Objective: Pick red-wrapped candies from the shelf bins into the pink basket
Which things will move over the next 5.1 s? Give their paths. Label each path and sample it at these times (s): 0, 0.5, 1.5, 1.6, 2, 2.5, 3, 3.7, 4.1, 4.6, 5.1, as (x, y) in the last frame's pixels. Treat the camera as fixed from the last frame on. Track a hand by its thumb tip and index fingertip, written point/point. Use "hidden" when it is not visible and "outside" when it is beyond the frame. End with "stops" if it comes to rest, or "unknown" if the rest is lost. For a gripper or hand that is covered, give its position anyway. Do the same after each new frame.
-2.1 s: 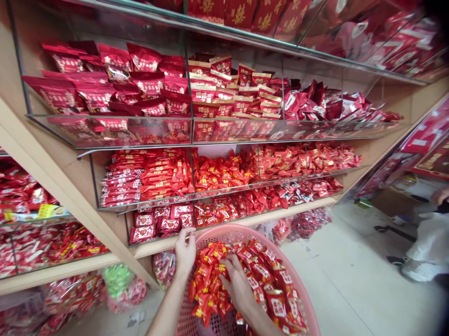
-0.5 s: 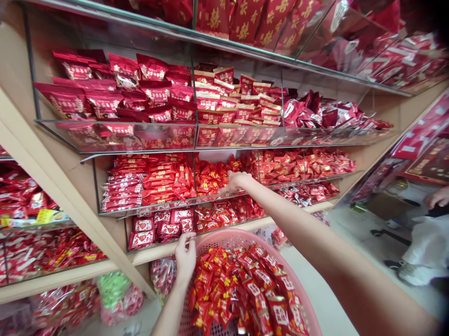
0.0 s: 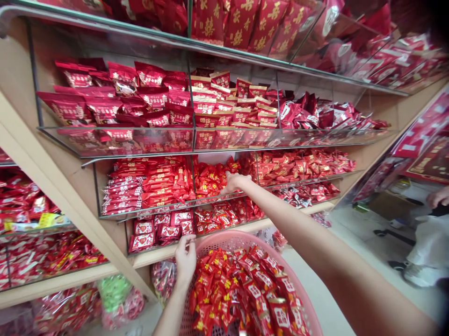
small red and yellow candies: hidden hidden hidden hidden hidden hidden hidden hidden hidden (231, 249) (238, 242)

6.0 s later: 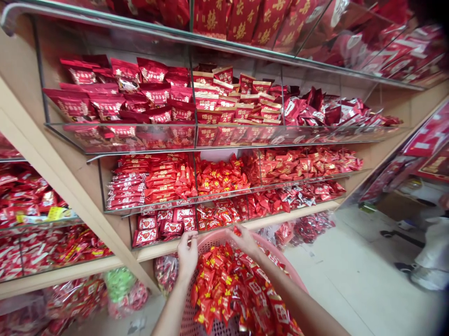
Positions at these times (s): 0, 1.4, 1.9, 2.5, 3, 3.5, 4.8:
pink plastic basket: (246, 295) (248, 292) (246, 284) (247, 282) (247, 282) stops
small red and yellow candies: (236, 231) (240, 174) (233, 161) hidden hidden hidden hidden
right hand: (228, 229)/(230, 233) (234, 176)/(235, 170) (219, 181)/(230, 161) (220, 184)/(229, 170) (220, 184)/(227, 168) (221, 182)/(226, 167) (227, 170)/(230, 166)

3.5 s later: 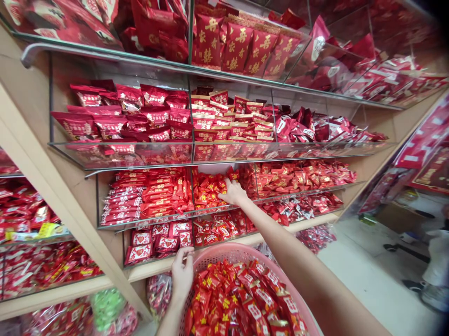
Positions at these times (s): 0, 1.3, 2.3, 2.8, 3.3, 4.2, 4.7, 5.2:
pink plastic basket: (246, 305) (246, 309) (247, 324) (247, 324) (246, 322) (247, 322) (246, 321) (246, 318)
right hand: (218, 195)/(224, 180) (224, 183)/(227, 179) outside/(213, 324) outside (194, 296)/(196, 288) (220, 254)/(222, 256) (228, 248)/(228, 240) (224, 272)/(221, 257)

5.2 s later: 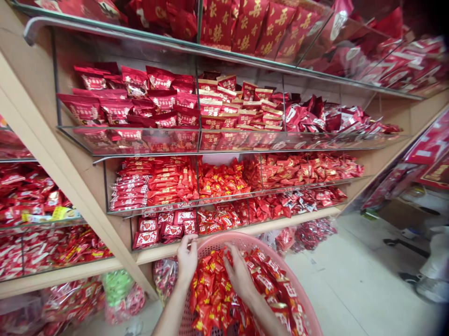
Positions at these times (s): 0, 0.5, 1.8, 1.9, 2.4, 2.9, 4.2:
pink plastic basket: (247, 300) (245, 295) (247, 290) (248, 288) (247, 286) (247, 287) (246, 294)
right hand: (227, 258)/(224, 244) (230, 226)/(228, 214) (212, 184)/(216, 166) (212, 185)/(213, 165) (210, 184)/(207, 165) (213, 186)/(207, 176) (227, 171)/(227, 168)

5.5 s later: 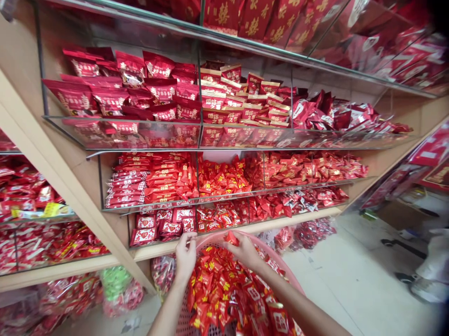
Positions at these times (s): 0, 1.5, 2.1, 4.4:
right hand: (225, 243)/(226, 244) (223, 244)/(220, 235) (269, 241)/(267, 237) unknown

